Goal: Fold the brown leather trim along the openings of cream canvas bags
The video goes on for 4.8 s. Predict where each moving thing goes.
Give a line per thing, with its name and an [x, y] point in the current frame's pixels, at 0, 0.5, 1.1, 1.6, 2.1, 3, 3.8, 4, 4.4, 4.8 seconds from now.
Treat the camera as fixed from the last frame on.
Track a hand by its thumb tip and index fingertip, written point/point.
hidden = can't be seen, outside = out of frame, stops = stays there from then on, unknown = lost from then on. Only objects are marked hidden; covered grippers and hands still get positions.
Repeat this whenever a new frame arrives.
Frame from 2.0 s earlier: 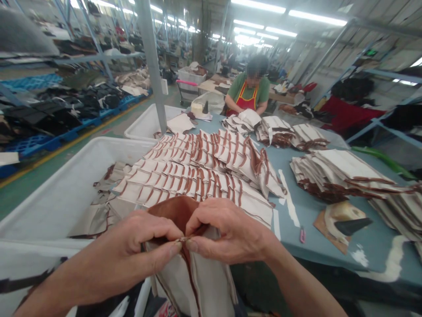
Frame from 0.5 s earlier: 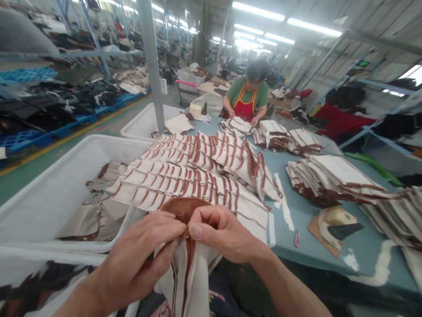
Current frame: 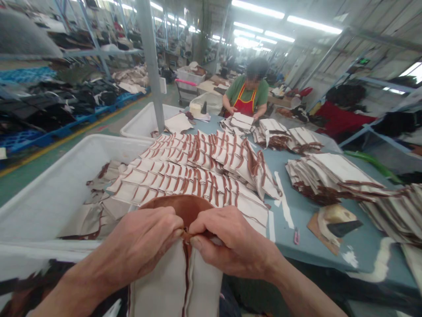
cream canvas bag with brown leather trim: [178, 264] [182, 267] [174, 254] [191, 256] [188, 256] [186, 249] [178, 249] [179, 251] [182, 253] [182, 256]
right hand: [193, 233]/[193, 246] [186, 236]/[190, 248] [200, 228]/[208, 225] [170, 251]/[186, 242] [188, 240]/[192, 233] [190, 236]/[192, 233] [179, 224]/[177, 218] [181, 230]/[180, 224] [176, 234]/[179, 228] [179, 238]/[180, 232]

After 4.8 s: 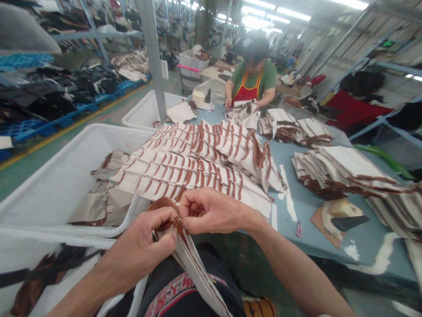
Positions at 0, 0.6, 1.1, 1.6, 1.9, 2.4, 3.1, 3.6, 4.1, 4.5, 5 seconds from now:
cream canvas bag with brown leather trim: [186, 249] [187, 239] [190, 224] [207, 225] [218, 243] [199, 231] [206, 225] [199, 236] [190, 231] [181, 234] [183, 239]
white cloth strip: hidden hidden [219, 202] [219, 202] [219, 202] [218, 201] [224, 194] [215, 204] [203, 219] [207, 226] [205, 220]
left hand: [180, 227]/[172, 241] [182, 220]/[176, 239] [201, 230]/[200, 235] [222, 230]/[216, 243] [215, 219]/[210, 236] [199, 225]/[197, 237] [211, 207]/[209, 205] [194, 208]/[194, 203] [189, 208]/[192, 207] [175, 200]/[172, 198] [186, 229]/[181, 218]
right hand: [182, 231]/[184, 225] [185, 227]/[185, 222] [200, 233]/[205, 234] [216, 240]/[226, 245] [215, 239]/[222, 237] [213, 204]/[216, 206] [226, 190]/[208, 185] [219, 194]/[193, 195] [209, 212]/[184, 216] [229, 197]/[192, 208] [228, 176]/[200, 192]

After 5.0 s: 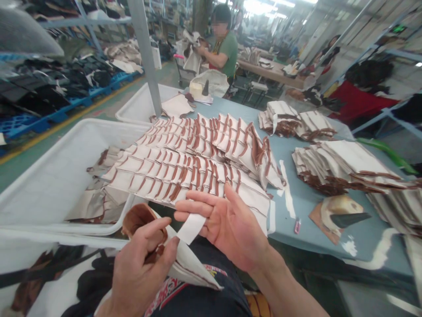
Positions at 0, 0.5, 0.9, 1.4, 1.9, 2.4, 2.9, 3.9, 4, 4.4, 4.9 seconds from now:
cream canvas bag with brown leather trim: [170, 247] [182, 260] [178, 254] [179, 251] [170, 267] [146, 277] [141, 257] [155, 235] [155, 230] [153, 223] [152, 223]
white cloth strip: [191, 229] [198, 222] [194, 222] [191, 220] [194, 229] [164, 234] [176, 235] [179, 242] [183, 234] [173, 225] [176, 223]
left hand: [173, 236]/[169, 223] [198, 242]/[194, 240] [193, 228]/[187, 243] [182, 230]/[177, 247] [178, 232]/[166, 254] [155, 236]/[143, 257] [124, 202]/[130, 226] [161, 230]/[166, 244] [162, 229]/[167, 242] [163, 224]/[164, 243] [160, 220]/[164, 240]
right hand: [219, 177]/[187, 197] [230, 181]/[197, 194] [230, 192]/[195, 196] [226, 197]/[196, 200] [208, 198]/[197, 200] [148, 244]/[164, 239] [164, 229]/[178, 239] [177, 236]/[182, 249] [180, 231]/[186, 247] [168, 218]/[178, 236] [170, 216]/[180, 231]

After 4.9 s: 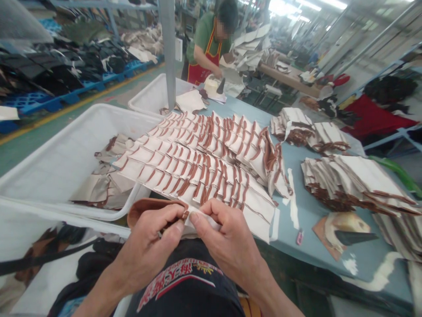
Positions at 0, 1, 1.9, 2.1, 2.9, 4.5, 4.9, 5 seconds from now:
cream canvas bag with brown leather trim: [175, 218] [181, 229] [193, 243] [197, 246] [194, 256] [196, 271] [194, 264] [194, 263]
white cloth strip: [199, 221] [204, 249] [211, 271] [207, 281] [198, 294] [205, 310] [206, 303] [204, 302]
left hand: [183, 216]/[185, 237] [177, 217]/[179, 241] [187, 222]/[184, 248] [185, 228]/[190, 250] [178, 242]/[193, 254] [191, 251]/[199, 258] [194, 270]/[187, 276] [191, 256]/[188, 273]
right hand: [193, 213]/[201, 230] [176, 225]/[198, 228] [190, 233]/[184, 201] [189, 238]/[201, 227] [186, 274]/[206, 252] [199, 266]/[203, 263] [201, 267]/[203, 266] [201, 268]/[205, 269]

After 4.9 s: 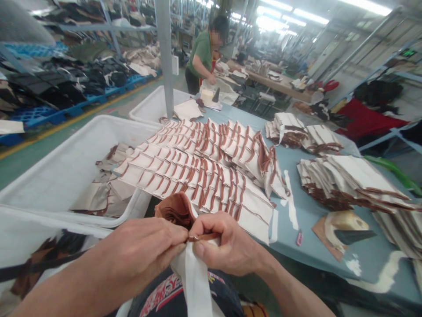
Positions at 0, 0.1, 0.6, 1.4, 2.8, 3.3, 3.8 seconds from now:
cream canvas bag with brown leather trim: [187, 248] [187, 248] [185, 249] [194, 263] [199, 264] [190, 253] [187, 240]
white cloth strip: [197, 283] [196, 281] [189, 284] [191, 313] [206, 309] [204, 288] [197, 275]
left hand: [183, 245]/[180, 260] [183, 237]/[181, 257] [173, 228]/[175, 258] unknown
right hand: [193, 252]/[196, 252] [194, 253]/[198, 254] [192, 249]/[193, 255] [199, 269]/[203, 274] [205, 263]/[206, 266] [194, 256]/[199, 250] [196, 242]/[196, 245]

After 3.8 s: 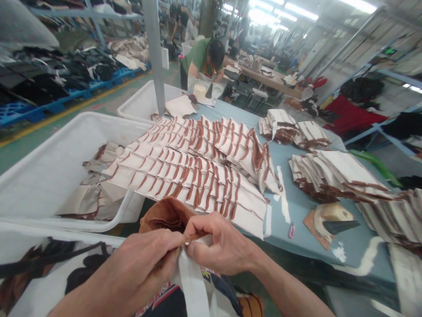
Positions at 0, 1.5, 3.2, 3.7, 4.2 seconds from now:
cream canvas bag with brown leather trim: [181, 248] [207, 280] [185, 228] [187, 228] [194, 266]
white cloth strip: [193, 285] [200, 297] hidden hidden [215, 286]
left hand: [171, 245]/[186, 250] [200, 238]/[175, 256] unknown
right hand: [192, 250]/[191, 252] [188, 267]/[195, 261] [184, 269]/[203, 267] [185, 266]/[203, 261] [207, 242]/[202, 254]

